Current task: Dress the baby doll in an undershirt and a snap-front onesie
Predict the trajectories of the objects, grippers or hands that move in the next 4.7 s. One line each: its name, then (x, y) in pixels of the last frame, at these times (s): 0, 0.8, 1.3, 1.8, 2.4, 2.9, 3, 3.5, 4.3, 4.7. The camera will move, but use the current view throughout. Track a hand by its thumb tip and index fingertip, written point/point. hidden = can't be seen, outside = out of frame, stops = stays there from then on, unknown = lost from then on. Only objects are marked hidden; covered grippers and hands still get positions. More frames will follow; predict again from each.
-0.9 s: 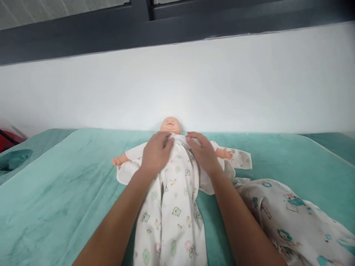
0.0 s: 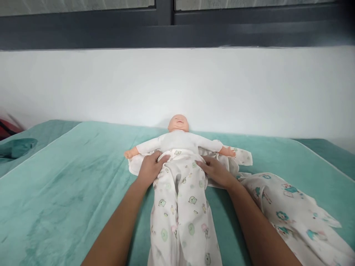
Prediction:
white onesie with pale green animal print: (180, 207) (187, 213) (189, 215) (190, 216) (188, 211) (189, 218) (189, 217) (190, 232) (197, 265) outside
left hand: (169, 153)/(161, 162) (173, 198)/(168, 176) (181, 240)/(172, 209) outside/(163, 213) (172, 251)/(165, 211) outside/(164, 207) outside/(163, 205) outside/(176, 233) outside unknown
right hand: (195, 159)/(201, 167) (200, 198)/(200, 179) (200, 224)/(207, 210) unknown

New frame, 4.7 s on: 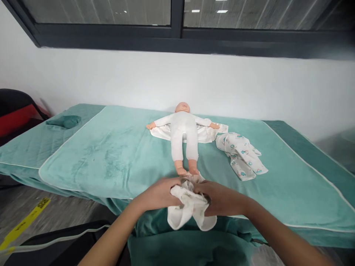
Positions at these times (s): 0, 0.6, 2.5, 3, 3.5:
baby doll: (183, 126) (183, 126) (182, 124) (151, 116) (135, 118)
white onesie with pale green animal print: (190, 202) (189, 210) (160, 146) stops
left hand: (184, 203)/(188, 195) (175, 178)/(165, 188) (179, 131)/(179, 133) (144, 117)/(148, 118) (122, 128)/(119, 127)
right hand: (206, 214)/(199, 205) (199, 226)/(202, 214) (183, 110)/(186, 112) (153, 102)/(154, 102) (156, 112)/(160, 115)

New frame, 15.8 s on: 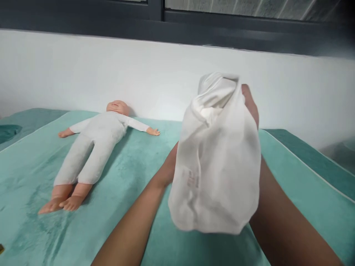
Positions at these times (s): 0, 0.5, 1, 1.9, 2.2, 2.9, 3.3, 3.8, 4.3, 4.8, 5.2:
white undershirt with teal print: hidden hidden (159, 156) (184, 145) (177, 140) (186, 137) (184, 150) (183, 161) (186, 154) stops
white onesie with teal print: hidden (207, 181) (279, 190) stops

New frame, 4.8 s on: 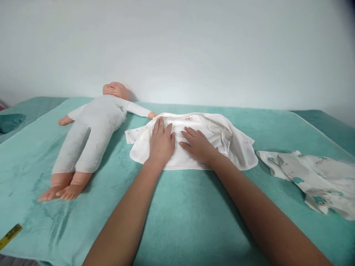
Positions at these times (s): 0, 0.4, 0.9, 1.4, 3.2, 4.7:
baby doll: (99, 117) (99, 117) (99, 117) (99, 117) (195, 137) (194, 141)
white undershirt with teal print: (191, 143) (192, 144) (192, 144) (192, 144) (192, 144) (157, 149)
left hand: (173, 134)/(172, 126) (176, 137)/(176, 133) (178, 140)/(178, 132) (153, 197)/(155, 179) (206, 221)/(194, 194) (140, 123)/(141, 124)
right hand: (181, 143)/(181, 134) (178, 147)/(179, 135) (179, 146)/(179, 133) (176, 182)/(174, 161) (196, 107)/(195, 104) (159, 120)/(167, 118)

